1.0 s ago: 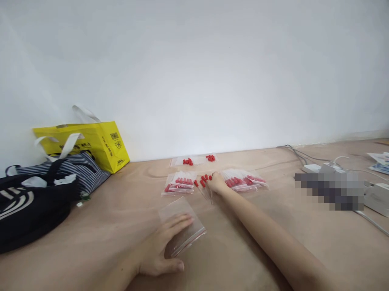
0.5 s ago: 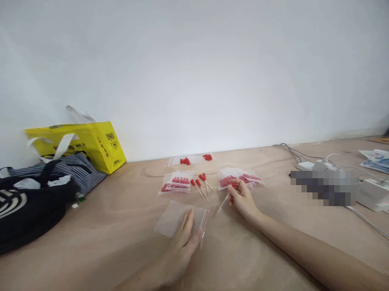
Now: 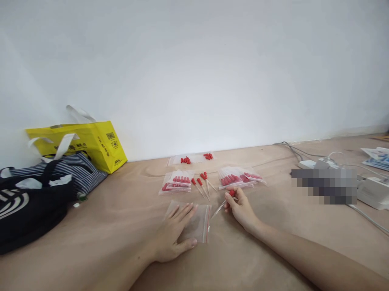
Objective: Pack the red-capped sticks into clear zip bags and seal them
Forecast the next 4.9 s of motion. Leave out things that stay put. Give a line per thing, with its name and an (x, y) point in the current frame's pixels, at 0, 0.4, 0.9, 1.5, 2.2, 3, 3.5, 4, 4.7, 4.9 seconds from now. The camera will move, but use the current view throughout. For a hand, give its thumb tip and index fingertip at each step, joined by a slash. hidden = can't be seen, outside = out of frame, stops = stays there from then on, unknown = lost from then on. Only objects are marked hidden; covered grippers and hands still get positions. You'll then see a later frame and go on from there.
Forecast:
clear zip bag: (187, 221) (190, 219) (191, 217) (194, 213) (197, 210) stops
red-capped stick: (223, 203) (218, 201) (203, 217) (200, 218) (200, 216) (200, 221) stops
red-capped stick: (210, 183) (210, 183) (210, 183) (210, 183) (210, 183) (209, 182) (227, 185) (221, 193) (202, 214) (199, 217)
left hand: (195, 243)/(198, 208) (201, 236)/(199, 206) (203, 234)/(201, 206) (196, 223)/(194, 200) (189, 222)/(191, 203) (192, 231)/(195, 213) (192, 231)/(196, 212) (190, 230)/(193, 205) stops
right hand: (225, 192)/(228, 191) (224, 192)/(225, 193) (210, 215)/(210, 214) (209, 212)/(212, 214) (209, 211)/(215, 215) (205, 176)/(206, 174) (226, 172)/(224, 167) (227, 183)/(229, 182) (208, 210)/(211, 217) (213, 201)/(214, 208)

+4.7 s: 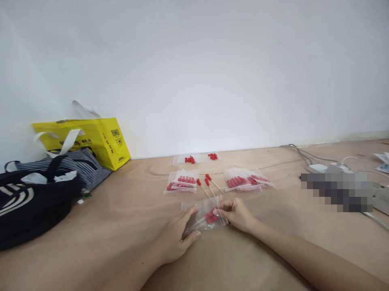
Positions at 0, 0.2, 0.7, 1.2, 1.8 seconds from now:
red-capped stick: (213, 183) (213, 183) (214, 183) (240, 191) (213, 208)
right hand: (215, 212)/(218, 219) (220, 202)/(220, 210) (211, 181)/(210, 173) (240, 185)/(245, 179) (220, 200)/(223, 203)

